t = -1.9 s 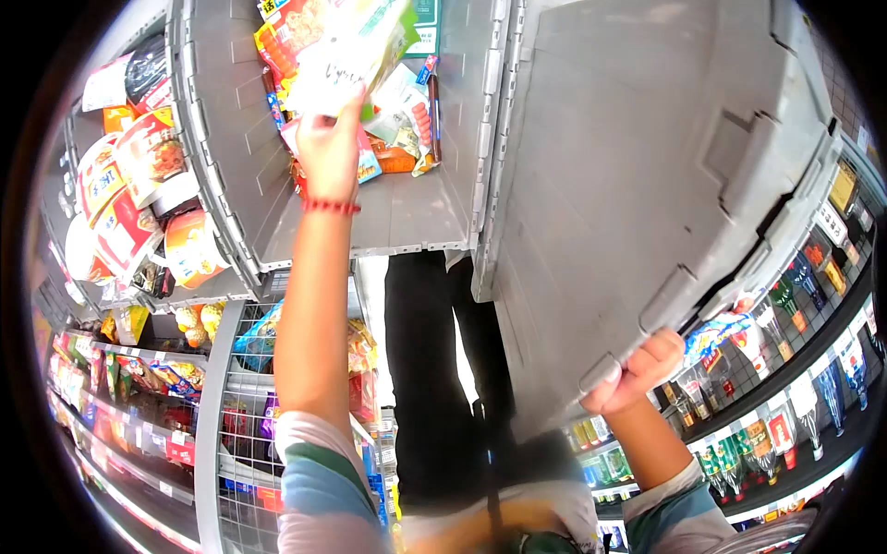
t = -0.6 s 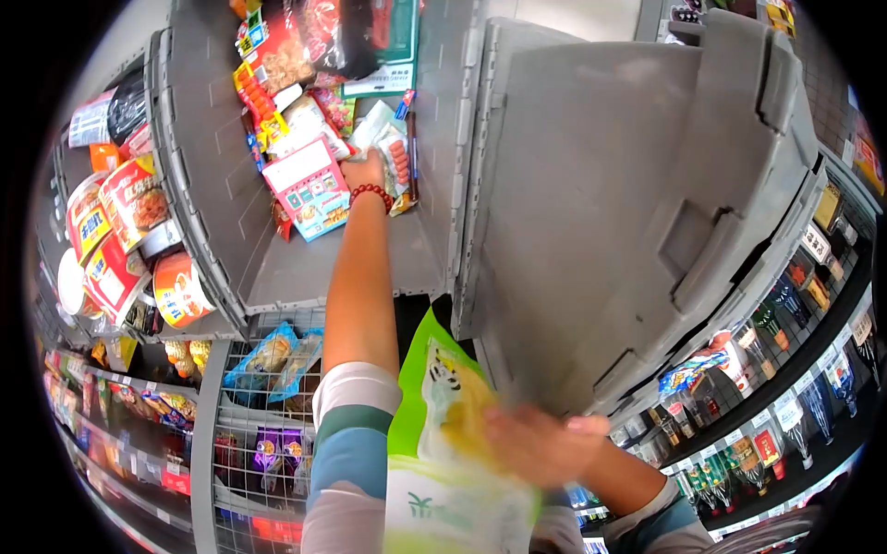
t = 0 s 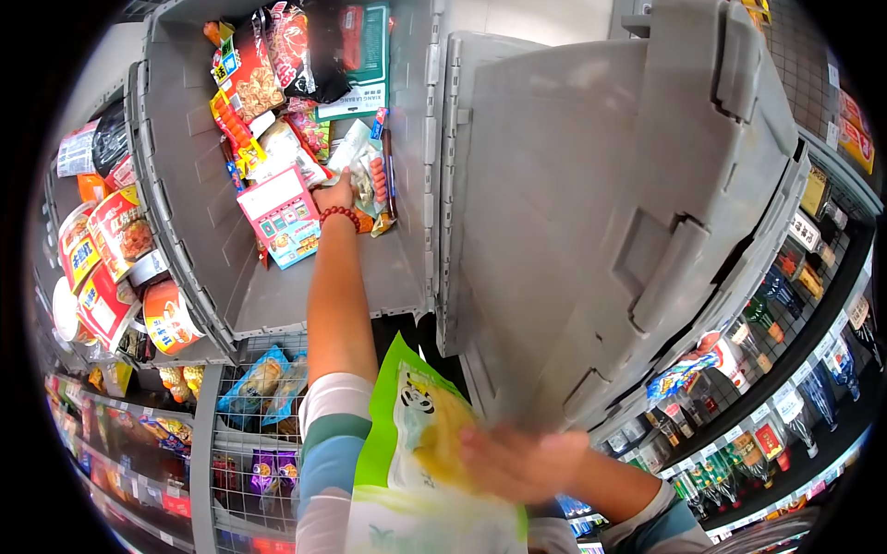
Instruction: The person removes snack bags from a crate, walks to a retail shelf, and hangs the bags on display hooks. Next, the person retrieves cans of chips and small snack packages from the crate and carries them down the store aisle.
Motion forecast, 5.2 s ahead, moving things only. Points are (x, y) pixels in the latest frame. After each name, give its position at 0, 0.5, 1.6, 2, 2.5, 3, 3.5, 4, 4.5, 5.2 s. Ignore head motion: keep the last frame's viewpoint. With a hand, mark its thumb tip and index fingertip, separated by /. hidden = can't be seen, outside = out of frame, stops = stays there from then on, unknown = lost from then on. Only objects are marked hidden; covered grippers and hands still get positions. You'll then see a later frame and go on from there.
green and white bamboo shoot snack bag: (427, 464) (433, 490) (358, 519) (392, 411) (447, 396) (429, 388) (425, 389) (427, 384) (397, 397) (439, 404)
green and white bamboo shoot snack bag: (353, 150) (351, 174) (274, 468) hidden hidden hidden hidden hidden hidden (507, 384)
teal and red spicy stick bag: (360, 58) (360, 58) (360, 58) (360, 58) (360, 58) (366, 43) (367, 40) (366, 39) (239, 96) (327, 461)
teal and red spicy stick bag: hidden hidden hidden hidden hidden hidden hidden hidden (327, 102) (408, 511)
left hand: (349, 168)/(334, 184) (355, 219)/(345, 226) outside/(226, 550) (350, 154)/(352, 158) (358, 88)/(359, 59) (352, 88)/(353, 78) (369, 87)/(366, 66) (343, 73)/(336, 63) (217, 180)/(210, 177) (380, 534)/(395, 528)
right hand: (490, 454)/(474, 451) (492, 460)/(476, 454) (360, 504)/(338, 480) (389, 452)/(390, 428) (409, 443)/(396, 409) (365, 447)/(370, 410) (360, 451)/(365, 418) (362, 442)/(371, 410) (371, 437)/(370, 414) (419, 465)/(393, 422)

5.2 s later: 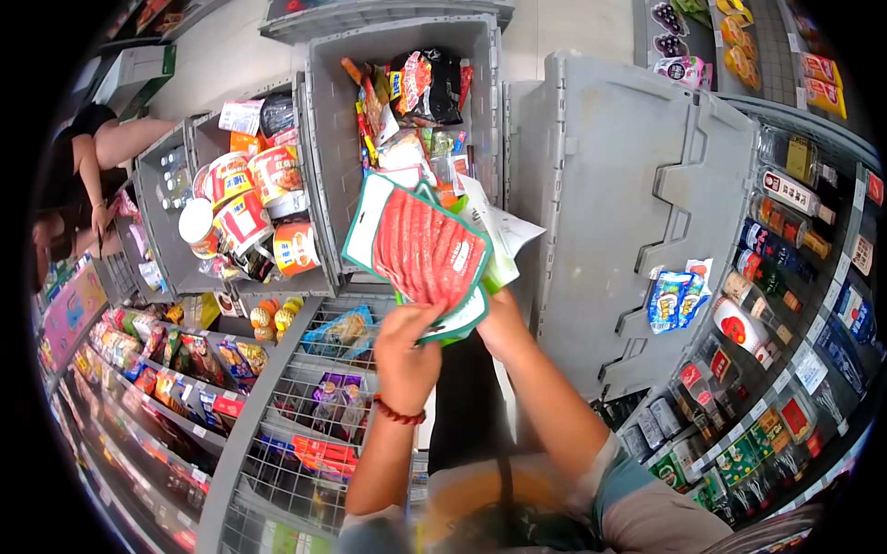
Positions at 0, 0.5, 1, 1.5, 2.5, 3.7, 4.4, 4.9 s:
green and white bamboo shoot snack bag: (482, 242) (481, 260) (433, 248) (441, 294) (423, 227) (446, 270) (429, 288) (424, 286)
green and white bamboo shoot snack bag: (518, 233) (523, 270) (464, 235) hidden hidden (409, 266) (378, 296) (377, 293)
teal and red spicy stick bag: (419, 247) (439, 291) (404, 281) hidden hidden (416, 223) (402, 241) (390, 236)
left hand: (426, 334)/(440, 304) (472, 363)/(475, 355) (428, 347)/(427, 335) (373, 214)/(377, 216) (344, 159)/(339, 166) (435, 277)/(438, 272) (406, 310)/(403, 305) (408, 299)/(399, 296)
right hand: (465, 278)/(456, 261) (469, 317)/(472, 300) (451, 293)/(459, 284) (428, 321)/(421, 310) (444, 257)/(442, 247) (446, 305)/(443, 285) (444, 342)/(423, 304) (446, 318)/(448, 297)

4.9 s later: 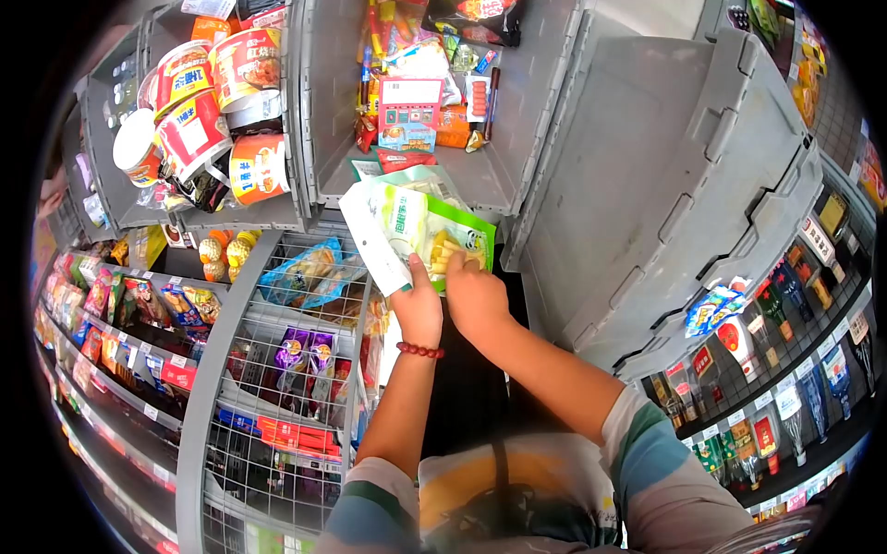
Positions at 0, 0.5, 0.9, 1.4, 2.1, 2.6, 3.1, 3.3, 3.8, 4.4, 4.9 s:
green and white bamboo shoot snack bag: (437, 238) (443, 235) (481, 236) (504, 230) (574, 289) (601, 334) outside outside (495, 550) (467, 552) (451, 552)
green and white bamboo shoot snack bag: (371, 242) (383, 231) (435, 210) (464, 69) (495, 69) (372, 171) outside outside hidden hidden hidden
teal and red spicy stick bag: (402, 166) (417, 164) (434, 179) (456, 196) (523, 208) (551, 252) outside outside outside (444, 540) (450, 534)
teal and red spicy stick bag: hidden hidden hidden (472, 192) (547, 198) (580, 257) (489, 493) (471, 524) outside (455, 536) (467, 535)
gold and white snack bag: hidden hidden hidden (436, 240) (491, 261) (510, 341) outside outside outside (436, 550) (428, 536)
left hand: (417, 256)/(400, 247) (419, 259)/(404, 249) (450, 279)/(442, 274) (483, 280)/(450, 244) (499, 93)/(488, 79) (393, 229)/(388, 204) outside outside outside (455, 543)/(452, 538) (459, 536)/(455, 533)
right hand: (459, 283)/(465, 256) (445, 299)/(450, 302) (460, 319)/(467, 319) (481, 309)/(486, 313) (506, 328)/(504, 302) (520, 403)/(525, 397) outside outside outside outside outside

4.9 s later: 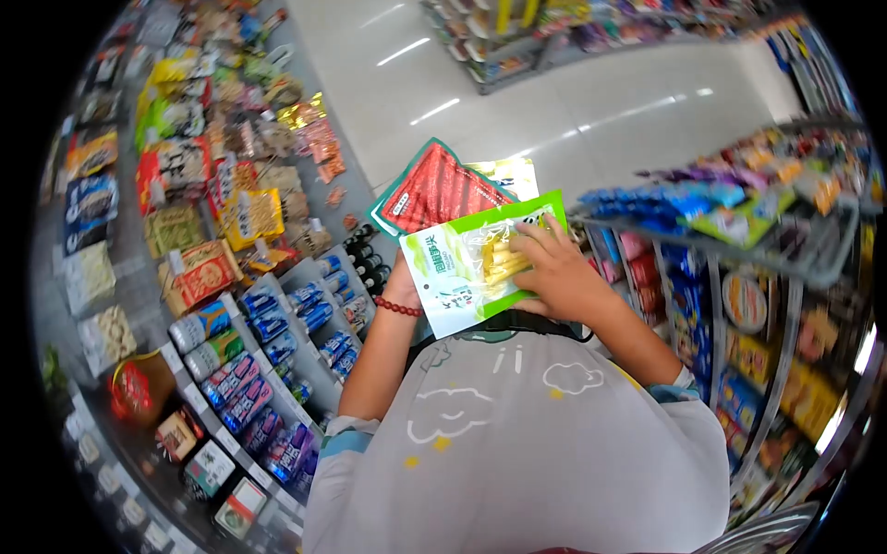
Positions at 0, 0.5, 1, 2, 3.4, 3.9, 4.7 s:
green and white bamboo shoot snack bag: (482, 260) (334, 67) outside hidden hidden hidden hidden
teal and red spicy stick bag: (437, 194) (319, 79) outside outside outside outside hidden
teal and red spicy stick bag: (385, 215) (289, 112) (256, 3) outside outside outside hidden
gold and white snack bag: (506, 177) (360, 42) outside outside hidden hidden hidden
left hand: (433, 236)/(444, 227) (330, 94)/(333, 85) outside outside outside outside unknown
right hand: (522, 304)/(528, 283) (364, 95)/(350, 46) outside outside unknown

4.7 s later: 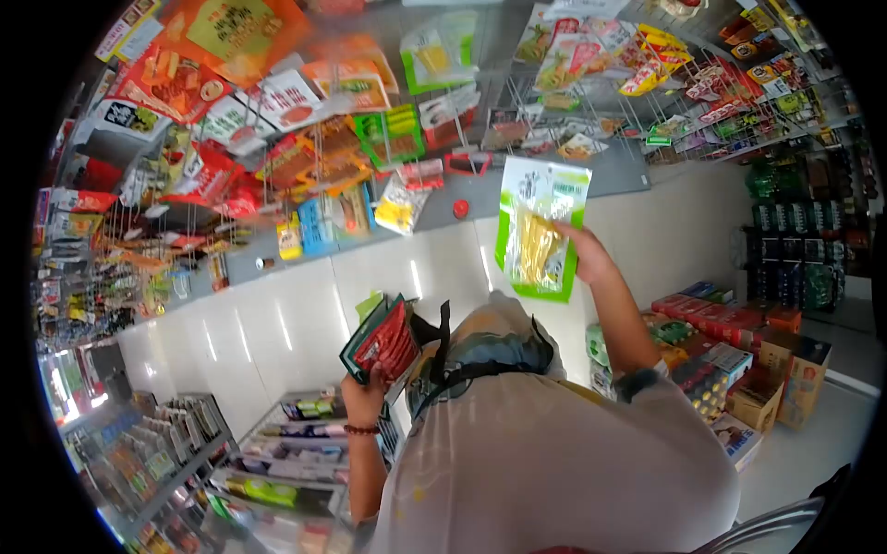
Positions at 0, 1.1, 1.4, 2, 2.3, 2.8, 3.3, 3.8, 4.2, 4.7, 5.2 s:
green and white bamboo shoot snack bag: (541, 229) (528, 204) (507, 149) (466, 103) (467, 110) (463, 84) (435, 45) stops
green and white bamboo shoot snack bag: (370, 305) (317, 340) (313, 332) (361, 291) (351, 302) (336, 313) (457, 325) (460, 315) (452, 304) (519, 142) (453, 117)
teal and red spicy stick bag: (385, 341) (355, 380) (350, 366) (413, 307) (403, 315) (385, 345) (497, 431) (501, 426) (496, 414) (491, 359) (508, 338)
teal and red spicy stick bag: (360, 339) (323, 381) (319, 372) (378, 317) (369, 334) hidden hidden hidden hidden hidden hidden
gold and white snack bag: hidden (364, 337) (352, 324) (412, 255) (402, 263) (392, 320) (382, 389) (386, 398) (382, 374) (460, 310) (481, 286)
left hand: (378, 364)/(382, 369) (347, 398)/(351, 402) (346, 388)/(348, 391) (414, 327)/(414, 323) (407, 342)/(407, 339) (400, 379)/(392, 371) (456, 423)/(442, 423) (458, 426)/(450, 424) (465, 406)/(456, 393) (473, 378)/(462, 357) (491, 361)/(482, 338)
right hand: (558, 223)/(545, 219) (545, 197)/(539, 194) (532, 137)/(532, 134) (497, 76)/(493, 76) (494, 83)/(493, 83) (485, 73)/(501, 63) (420, 257)/(374, 226) (408, 266)/(408, 295) (420, 250)/(400, 252) (527, 91)/(523, 97) (470, 63)/(468, 72)

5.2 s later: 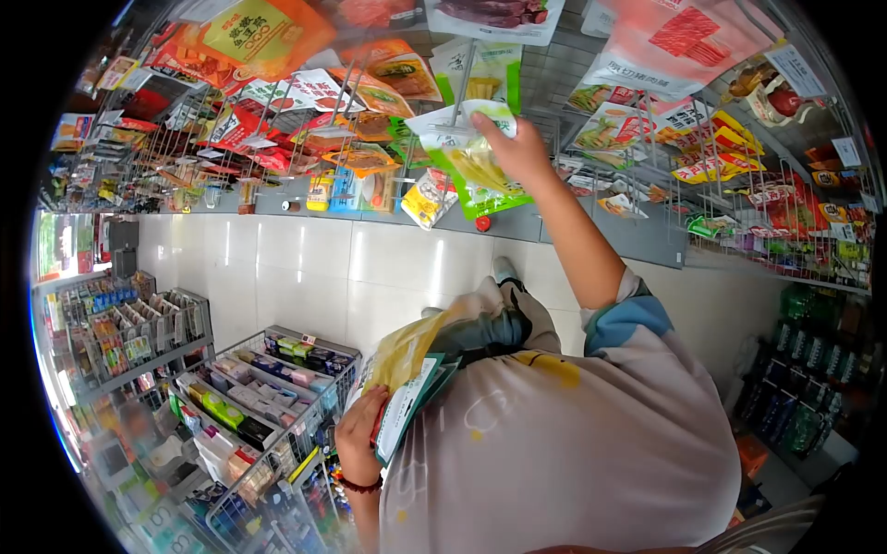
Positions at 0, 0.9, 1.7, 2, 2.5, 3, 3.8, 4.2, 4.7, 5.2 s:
green and white bamboo shoot snack bag: (471, 155) (475, 76) stops
teal and red spicy stick bag: (405, 404) (303, 389) (305, 376) (360, 368) (449, 426) (599, 434) (568, 517) outside (429, 552) (367, 506)
teal and red spicy stick bag: hidden (336, 423) (318, 410) (363, 410) (428, 453) (501, 484) (502, 537) outside outside (392, 545)
gold and white snack bag: (402, 353) (300, 326) (333, 312) (405, 320) (474, 390) (530, 439) (507, 531) outside outside hidden
left hand: (382, 416)/(383, 396) (288, 409)/(283, 386) (290, 378)/(307, 357) (332, 376)/(354, 360) (400, 445)/(410, 422) (495, 500)/(490, 477) (467, 543)/(482, 542) outside outside (376, 543)/(375, 543)
right hand: (476, 122)/(478, 126) (418, 254)/(419, 228) (331, 433)/(327, 402) (391, 412)/(395, 392) (494, 456)/(483, 434) (614, 448)/(603, 436) (595, 515)/(590, 506) outside outside/(428, 546) (374, 514)/(368, 499)

